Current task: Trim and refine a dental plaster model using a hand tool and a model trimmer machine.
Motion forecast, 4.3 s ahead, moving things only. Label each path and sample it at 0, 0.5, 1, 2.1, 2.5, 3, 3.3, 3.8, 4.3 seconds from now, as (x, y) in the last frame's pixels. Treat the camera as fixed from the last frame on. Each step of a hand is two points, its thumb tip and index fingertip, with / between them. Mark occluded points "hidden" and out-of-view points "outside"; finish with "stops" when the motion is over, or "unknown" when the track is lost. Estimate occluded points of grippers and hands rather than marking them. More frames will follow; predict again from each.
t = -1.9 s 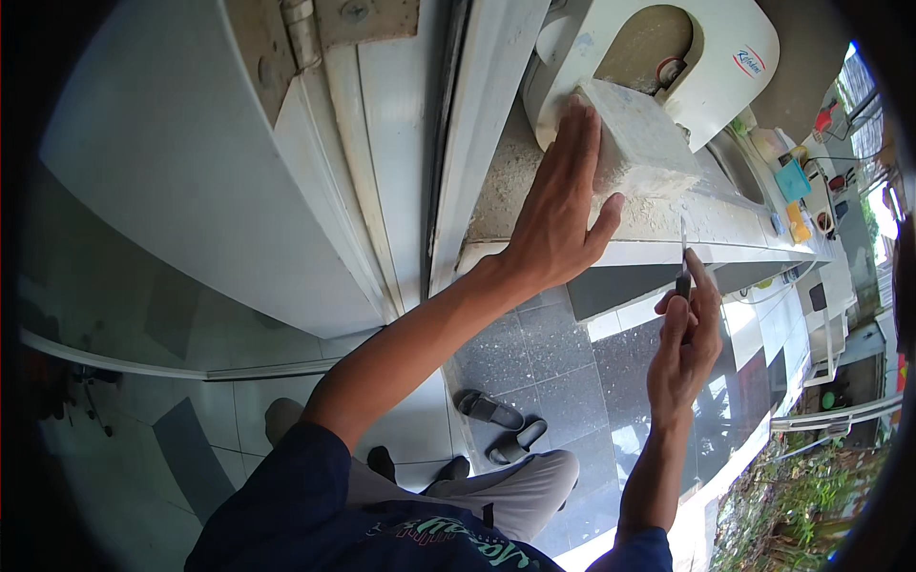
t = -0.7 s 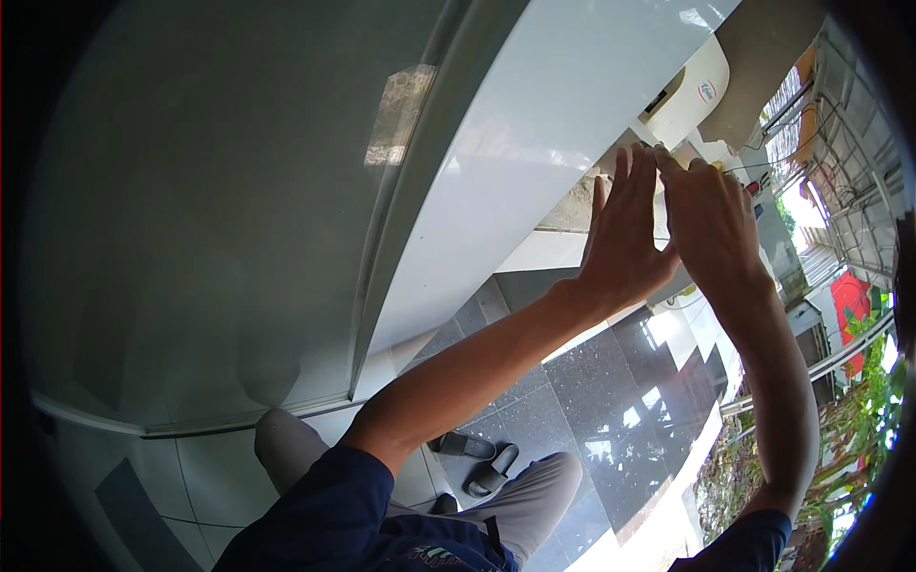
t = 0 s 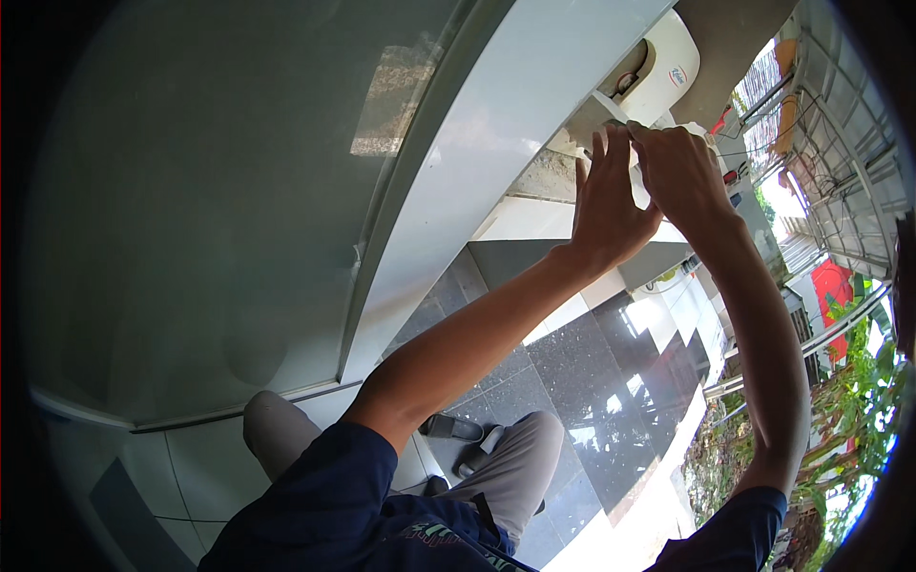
left hand: (667, 199)/(625, 124) (658, 196)/(619, 119) (649, 166)/(611, 107) (652, 170)/(617, 116) (661, 196)/(630, 117) (654, 191)/(625, 118) (634, 162)/(600, 108) (620, 202)/(588, 139) (603, 206)/(586, 142)
right hand: (650, 147)/(647, 145) (636, 143)/(635, 138) (627, 120)/(622, 118) (627, 129)/(626, 128) (645, 149)/(647, 141) (643, 142)/(642, 136) (612, 122)/(614, 120) (624, 109)/(630, 109) (606, 96)/(613, 95)

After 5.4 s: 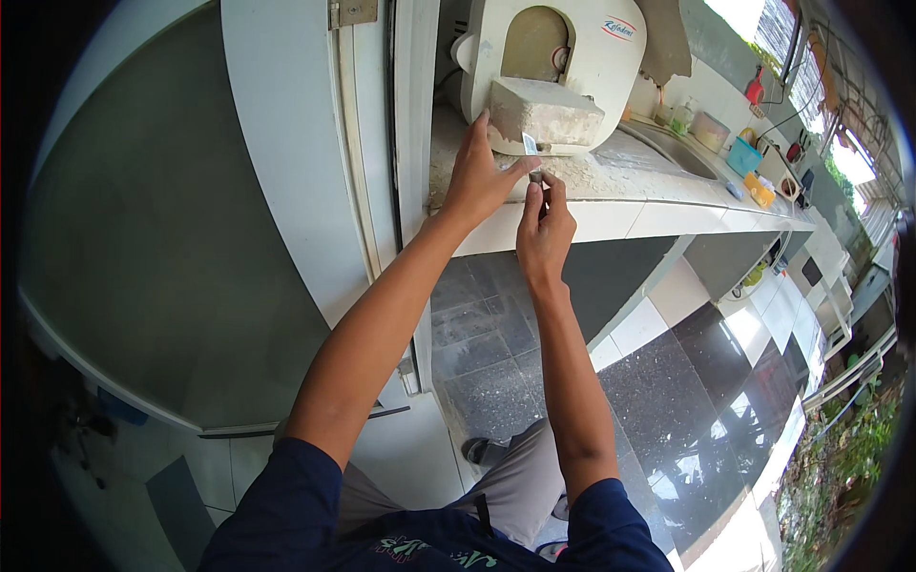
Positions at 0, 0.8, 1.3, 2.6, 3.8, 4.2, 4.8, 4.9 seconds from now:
dark-handled plaster knife: (535, 167) (553, 151) (543, 160) (540, 195) (604, 249) (776, 454) (650, 319) (625, 287)
left hand: (541, 166)/(486, 112) (541, 173)/(531, 194) (539, 181)/(528, 158) (501, 121)/(515, 134) (566, 262)/(563, 263) (482, 125)/(507, 138) (515, 149)/(561, 155) (527, 178)/(566, 186)
right hand: (533, 187)/(539, 173) (553, 161)/(552, 164) (544, 172)/(539, 176) (548, 203)/(545, 202) (586, 267)/(585, 276) (776, 485)/(777, 479) (660, 329)/(648, 318) (633, 295)/(622, 286)

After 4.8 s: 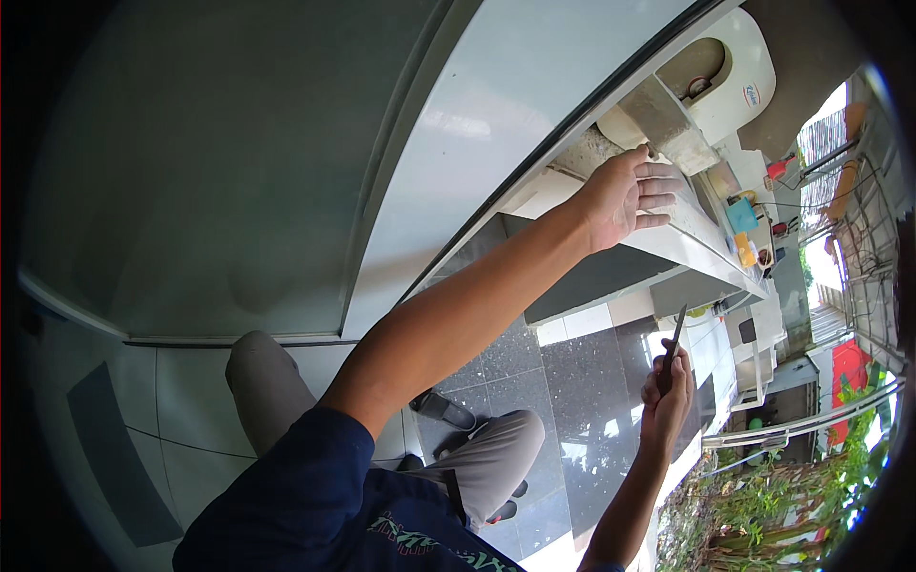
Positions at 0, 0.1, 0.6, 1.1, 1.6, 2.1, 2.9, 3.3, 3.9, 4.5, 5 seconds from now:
dark-handled plaster knife: (673, 347) (673, 317) (656, 202) (650, 178) (644, 161) (639, 152) (635, 151) (631, 148) (632, 161) (640, 152) (636, 142)
left hand: (645, 150)/(669, 174) (644, 184)/(660, 204) (659, 181)/(663, 196) (677, 207)/(637, 188) (667, 184)/(630, 174) (666, 190)/(629, 189) (660, 188)/(630, 191) (653, 173)/(628, 181) (665, 204)/(625, 192) (664, 168)/(639, 187) (661, 173)/(639, 190)
right hand: (680, 359)/(669, 345) (680, 328)/(668, 314) (661, 207)/(636, 225) (647, 182)/(630, 204) (630, 161)/(618, 179) (630, 156)/(611, 180) (615, 162)/(601, 176) (615, 151)/(597, 164) (633, 158)/(607, 174) (640, 140)/(616, 160) (641, 149)/(612, 166)

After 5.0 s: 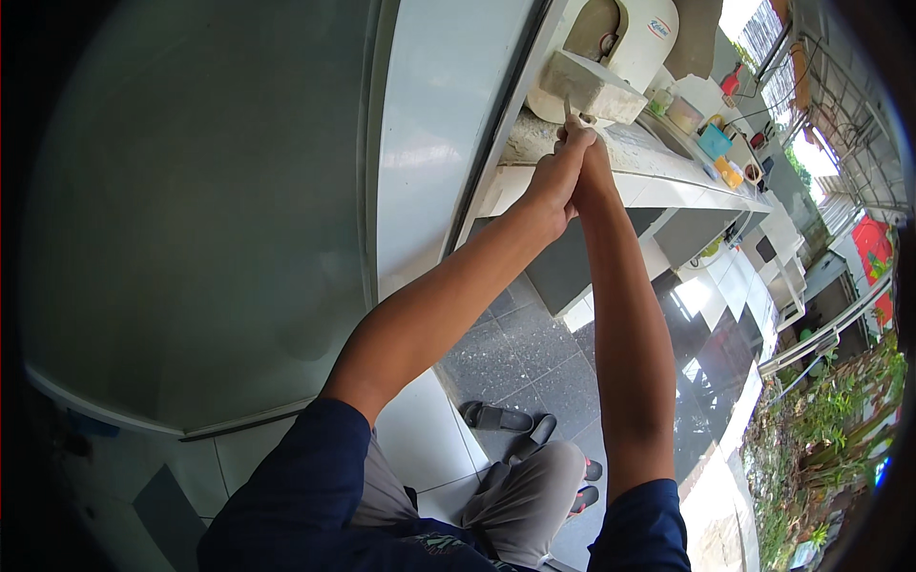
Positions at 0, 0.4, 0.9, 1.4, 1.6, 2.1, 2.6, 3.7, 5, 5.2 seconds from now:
dark-handled plaster knife: (568, 116) (571, 124) (561, 110) (574, 117) (571, 117) (567, 106) (566, 103) (555, 98) (560, 116) (555, 111)
left hand: (593, 133)/(588, 155) (596, 139)/(589, 161) (585, 129)/(579, 151) (590, 134)/(587, 161) (576, 136)/(582, 157) (568, 127)/(589, 143) (571, 125)/(587, 142) (555, 113)/(579, 131) (609, 170)/(538, 156) (604, 162)/(553, 126)
right hand: (576, 120)/(558, 144) (578, 123)/(561, 148) (568, 115)/(552, 139) (576, 120)/(566, 135) (570, 120)/(561, 134) (571, 113)/(557, 128) (570, 109)/(563, 122) (561, 107)/(543, 125) (562, 120)/(549, 145) (554, 112)/(537, 136)

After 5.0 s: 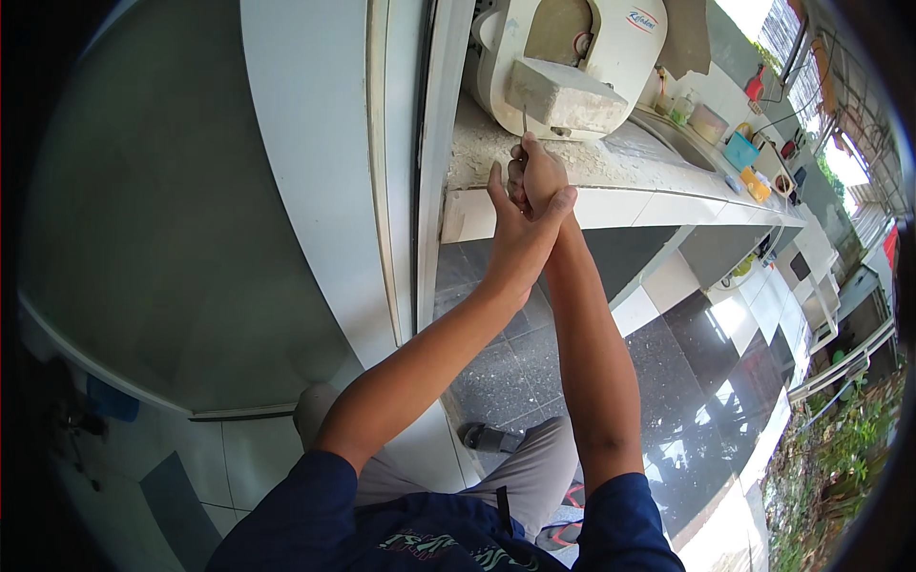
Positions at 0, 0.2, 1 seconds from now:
dark-handled plaster knife: (525, 130) (523, 126) (512, 111)
left hand: (568, 187)/(506, 176) (563, 178)/(517, 143) (544, 156)/(499, 132)
right hand: (529, 135)/(515, 163) (521, 126)/(507, 154) (507, 114)/(497, 140)

